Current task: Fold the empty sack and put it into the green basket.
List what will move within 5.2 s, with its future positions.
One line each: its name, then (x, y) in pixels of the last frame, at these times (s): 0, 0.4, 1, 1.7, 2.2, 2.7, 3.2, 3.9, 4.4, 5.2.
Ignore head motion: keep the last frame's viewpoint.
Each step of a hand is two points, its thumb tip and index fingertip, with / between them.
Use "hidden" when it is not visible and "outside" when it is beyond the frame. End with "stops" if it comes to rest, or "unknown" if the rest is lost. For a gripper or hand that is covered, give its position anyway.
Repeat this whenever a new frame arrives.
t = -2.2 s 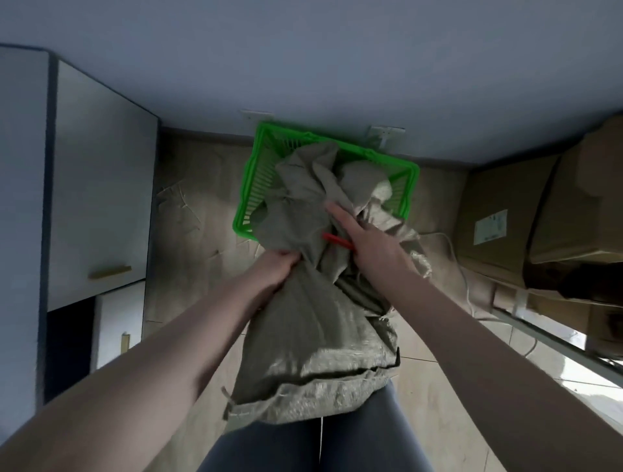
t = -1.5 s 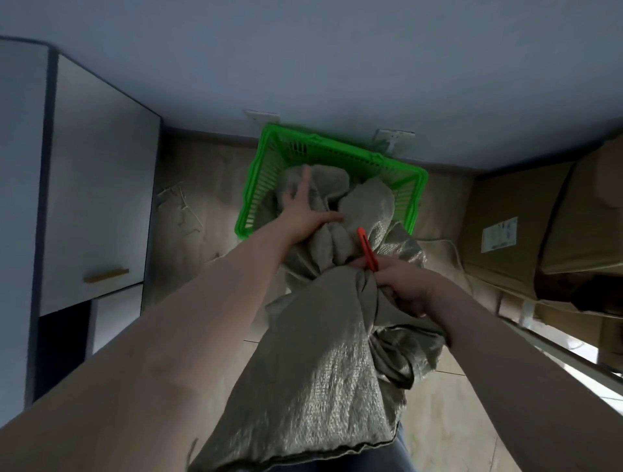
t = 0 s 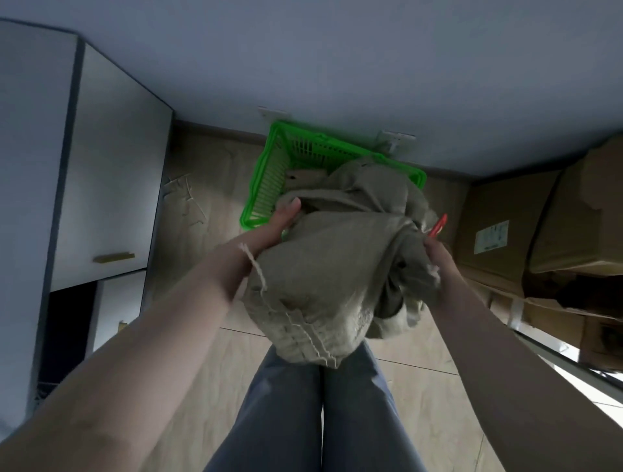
grey-green woven sack: (341, 258) (339, 212) (348, 191) (351, 212) (338, 211) (337, 212) (347, 206) (347, 205) (353, 234) (354, 245)
red utility knife: (436, 230) (416, 202) (384, 185) (375, 197) (420, 176) (405, 181) (439, 179) (373, 204) (402, 209) (375, 182)
left hand: (305, 198)/(311, 226) (301, 237)/(309, 198) (355, 227)/(342, 185) (333, 183)/(340, 170) (274, 113)/(273, 108) (337, 201)/(328, 180) (324, 253)/(319, 269) (318, 167)/(321, 177) (339, 219)/(327, 226) (343, 220)/(373, 211)
right hand: (410, 235)/(403, 240) (382, 212)/(388, 205) (348, 190)/(349, 193) (351, 212)/(366, 186) (376, 198)/(376, 184) (358, 203)/(362, 192) (398, 192)/(403, 180) (359, 240)/(359, 216) (372, 242)/(369, 228) (374, 232)/(367, 191)

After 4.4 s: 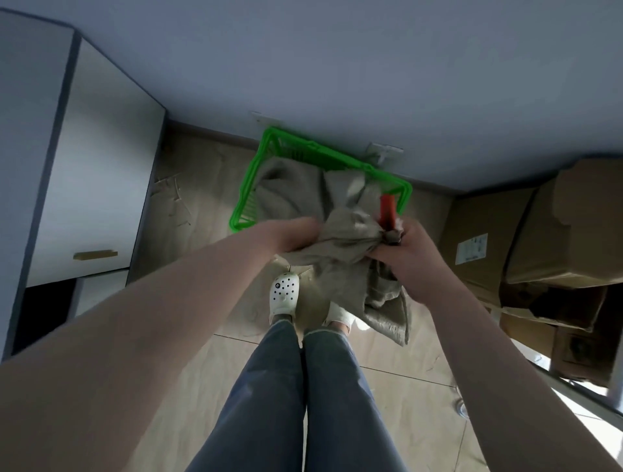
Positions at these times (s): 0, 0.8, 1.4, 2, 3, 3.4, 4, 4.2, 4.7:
grey-green woven sack: (341, 238) (342, 249) (329, 234) (330, 232) (325, 230) (337, 221) (340, 206) (338, 189) (365, 174)
red utility knife: (388, 216) (364, 190) (372, 193) (373, 187) (371, 168) (383, 173) (392, 221) (385, 224) (453, 154)
left hand: (328, 224)/(315, 231) (332, 225)/(361, 216) (315, 167)/(312, 180) (297, 169)/(296, 185) (264, 160)/(259, 175) (327, 187)/(337, 209) (316, 207)/(319, 206) (302, 159)/(338, 190) (245, 133)/(242, 140)
right hand: (359, 246)/(357, 233) (362, 237)/(356, 198) (360, 235)/(356, 222) (358, 227)/(356, 216) (352, 219)/(348, 202) (358, 216)/(354, 201) (385, 231)/(382, 216) (360, 207)/(356, 199) (396, 191)/(407, 160)

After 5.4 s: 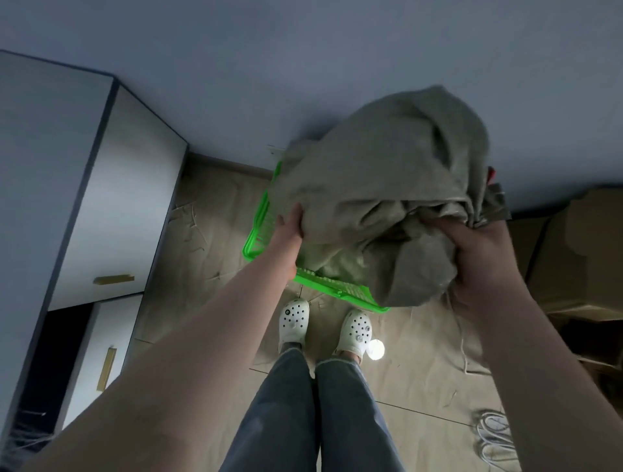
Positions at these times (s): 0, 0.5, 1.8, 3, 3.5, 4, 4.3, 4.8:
grey-green woven sack: (385, 195) (356, 223) (381, 244) (440, 230) (425, 232) (424, 240) (446, 248) (468, 217)
red utility knife: (491, 178) (407, 229) (396, 241) hidden hidden hidden hidden hidden
left hand: (299, 200)/(295, 218) (287, 183)/(320, 210) (344, 203)/(341, 206) (400, 246)/(411, 230) (379, 169)/(392, 195) (370, 194)/(390, 214) (367, 192)/(390, 214) (446, 101)/(415, 66)
right hand: (418, 216)/(430, 178) (379, 263)/(388, 248) (381, 270)/(382, 237) (484, 243)/(468, 237) (449, 247)/(449, 228) (459, 255)/(447, 232) (492, 263)/(466, 226) (522, 207)/(517, 171)

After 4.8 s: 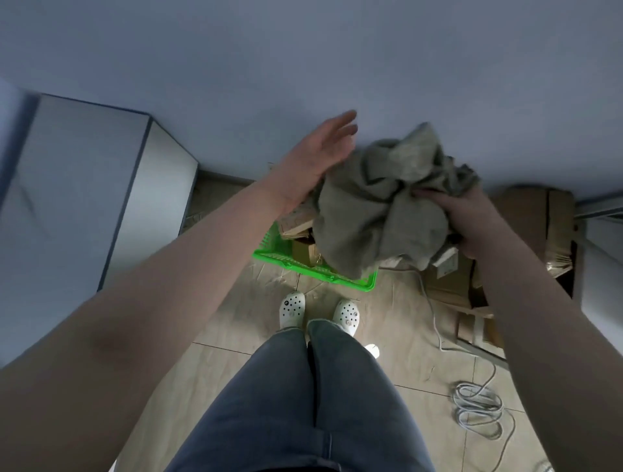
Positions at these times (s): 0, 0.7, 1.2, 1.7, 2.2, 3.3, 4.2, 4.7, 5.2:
grey-green woven sack: (389, 202) (352, 165) (364, 126) (369, 140) (373, 161) (355, 139) (352, 105) (334, 92) (380, 38)
red utility knife: hidden (445, 119) (570, 81) outside outside hidden hidden hidden hidden
left hand: (359, 145)/(351, 124) (317, 68)/(325, 115) (405, 121)/outside outside/(349, 4) outside outside/(374, 57) (330, 14)/(317, 34) outside (305, 21)/(277, 71)
right hand: (412, 195)/(414, 176) (372, 183)/(434, 78) (522, 69)/(503, 75) outside outside/(414, 31) (384, 44)/(387, 77) outside/(425, 38) (377, 32)/(357, 69) (409, 9)/(366, 79)

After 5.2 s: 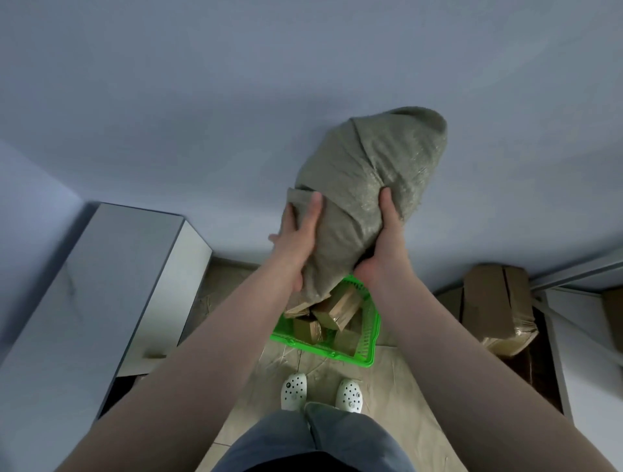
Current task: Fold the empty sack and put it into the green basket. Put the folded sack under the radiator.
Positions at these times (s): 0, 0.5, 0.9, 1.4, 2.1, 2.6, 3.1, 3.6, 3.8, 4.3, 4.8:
grey-green woven sack: (360, 190) (302, 183) (305, 212) (333, 213) (233, 345) outside outside hidden hidden hidden hidden
red utility knife: hidden (406, 247) hidden hidden (334, 324) outside outside hidden hidden hidden hidden
left hand: (324, 190)/(300, 200) (272, 177)/(269, 185) (276, 184)/(321, 201) (282, 181)/(263, 179) (212, 344)/(203, 354) outside unknown
right hand: (373, 183)/(354, 206) (391, 201)/(387, 218) (353, 195)/(306, 205) (350, 197)/(355, 211) (294, 299)/(302, 305) outside outside unknown

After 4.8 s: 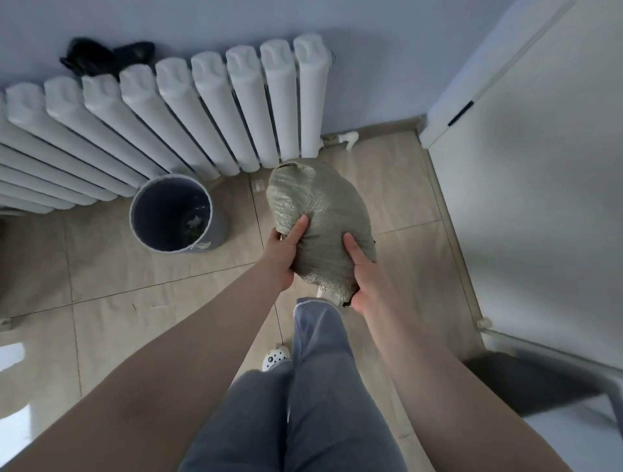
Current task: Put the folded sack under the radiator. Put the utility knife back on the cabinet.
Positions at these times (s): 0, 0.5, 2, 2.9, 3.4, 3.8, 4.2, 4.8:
grey-green woven sack: (321, 224) (329, 172) (310, 176) (311, 177) (311, 177) (311, 177) (311, 177) hidden
red utility knife: (356, 288) (348, 208) (323, 192) (334, 189) (378, 215) (410, 467) outside outside
left hand: (308, 217)/(299, 221) (321, 160)/(310, 183) (309, 169)/(294, 175) (329, 178)/(327, 185) (386, 202)/(387, 208) (421, 451)/(422, 458) outside outside
right hand: (339, 236)/(338, 240) (337, 174)/(339, 187) (313, 169)/(321, 180) (333, 185)/(325, 189) (381, 239)/(373, 236) outside outside outside

